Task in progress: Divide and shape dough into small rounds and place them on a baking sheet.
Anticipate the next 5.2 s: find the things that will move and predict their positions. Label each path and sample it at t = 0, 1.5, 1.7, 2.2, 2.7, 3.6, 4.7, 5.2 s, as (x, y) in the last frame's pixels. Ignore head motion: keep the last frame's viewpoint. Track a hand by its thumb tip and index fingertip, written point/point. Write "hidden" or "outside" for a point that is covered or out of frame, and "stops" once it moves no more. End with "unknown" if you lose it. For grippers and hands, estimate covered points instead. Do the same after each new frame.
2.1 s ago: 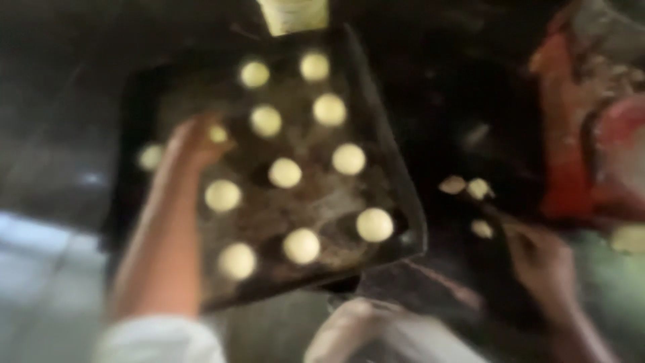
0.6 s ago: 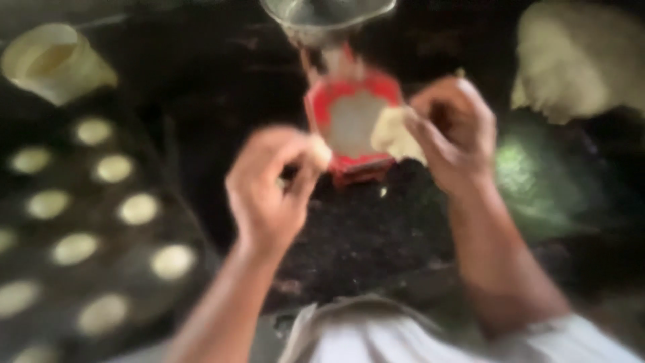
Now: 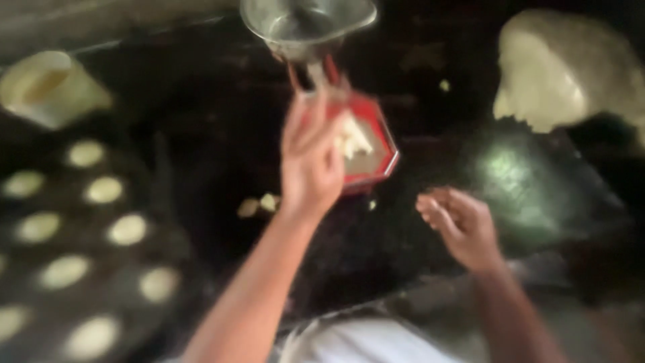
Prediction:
pale dough portion: (354, 139) (354, 139) (354, 139) (338, 123) (350, 118) (445, 187) (284, 196) (165, 229)
small dough scrap: (269, 203) (330, 250) (358, 171) hidden hidden hidden hidden hidden
left hand: (328, 134)/(340, 118) (283, 204)/(273, 181) (287, 204)/(273, 183) (289, 206)/(273, 191) (285, 206)/(275, 195) (282, 209)/(277, 203) (226, 209)/(235, 92) (91, 207)/(142, 94)
right hand: (433, 200)/(425, 196) (326, 237)/(326, 237) (370, 147)/(365, 143) (338, 136)/(335, 102) (366, 118)/(358, 104) (453, 128)/(474, 102) (317, 238)/(295, 191) (187, 275)/(144, 234)

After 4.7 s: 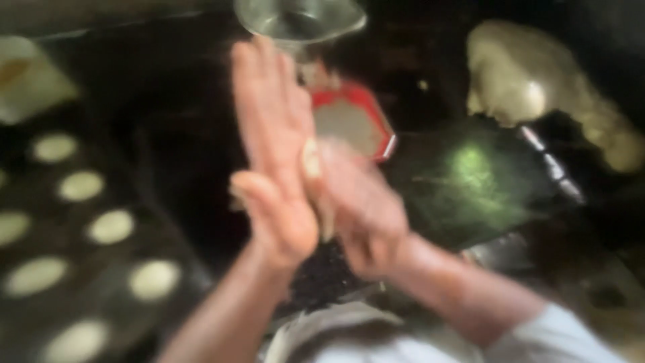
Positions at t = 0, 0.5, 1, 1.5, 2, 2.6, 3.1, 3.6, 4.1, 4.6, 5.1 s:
pale dough portion: (315, 176) (214, 203) (156, 193) (125, 224) (100, 250) (35, 299) outside outside outside outside outside
left hand: (270, 185)/(267, 81) (129, 188)/(170, 83) (66, 210)/(96, 86) (18, 241)/(59, 118) outside/(48, 128) outside outside outside outside outside outside
right hand: (340, 220)/(320, 175) (226, 253)/(189, 211) (177, 274)/(128, 252) (141, 258)/(123, 215) (144, 221)/(126, 183) (75, 290)/(79, 218) outside outside outside outside outside

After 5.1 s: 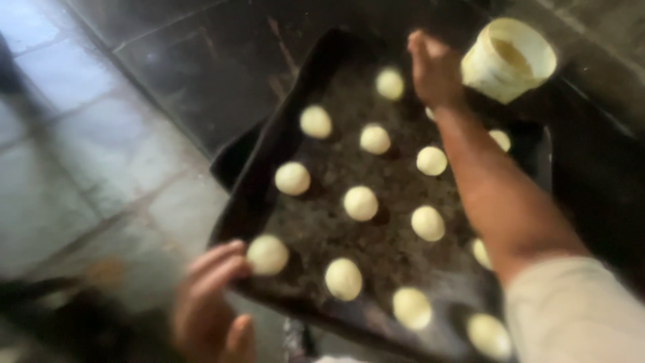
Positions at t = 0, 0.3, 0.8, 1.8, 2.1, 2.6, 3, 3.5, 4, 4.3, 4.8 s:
left hand: (251, 313)/(241, 259) (314, 310)/(298, 245) outside/(508, 350) outside/(499, 361) outside outside outside outside (537, 359)/(534, 331) outside/(532, 312) (537, 317)/(537, 278)
right hand: (406, 44)/(402, 47) (438, 24)/(422, 24) outside outside outside outside outside outside (536, 356)/(542, 339) (539, 293)/(528, 287) (514, 341)/(514, 334)

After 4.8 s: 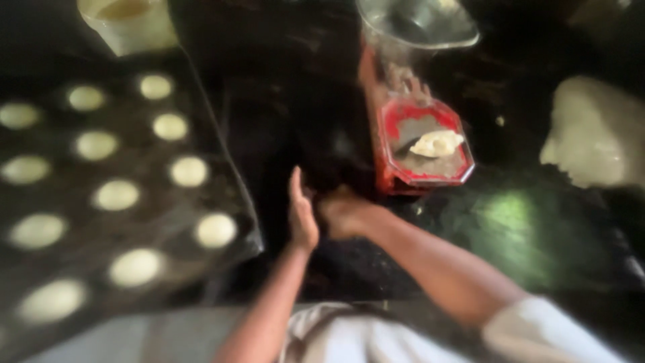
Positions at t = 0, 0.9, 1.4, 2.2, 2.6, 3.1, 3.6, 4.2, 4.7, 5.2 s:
oblong dough portion: (436, 144) (476, 133) (469, 209) (467, 209) (475, 216) (518, 171) (423, 162) (423, 162) (425, 163) (528, 201)
left hand: (299, 203)/(293, 172) (325, 199)/(318, 184) (329, 201)/(326, 194) (328, 200)/(326, 196) (325, 200)/(323, 199) stops
right hand: (329, 223)/(327, 218) (484, 134)/(490, 125) (481, 213)/(477, 202) (469, 175)/(480, 160) (500, 198)/(508, 192) (532, 179)/(541, 159) (490, 159)/(485, 147) (484, 185)/(477, 175) (447, 184)/(450, 161) (542, 210)/(539, 206)

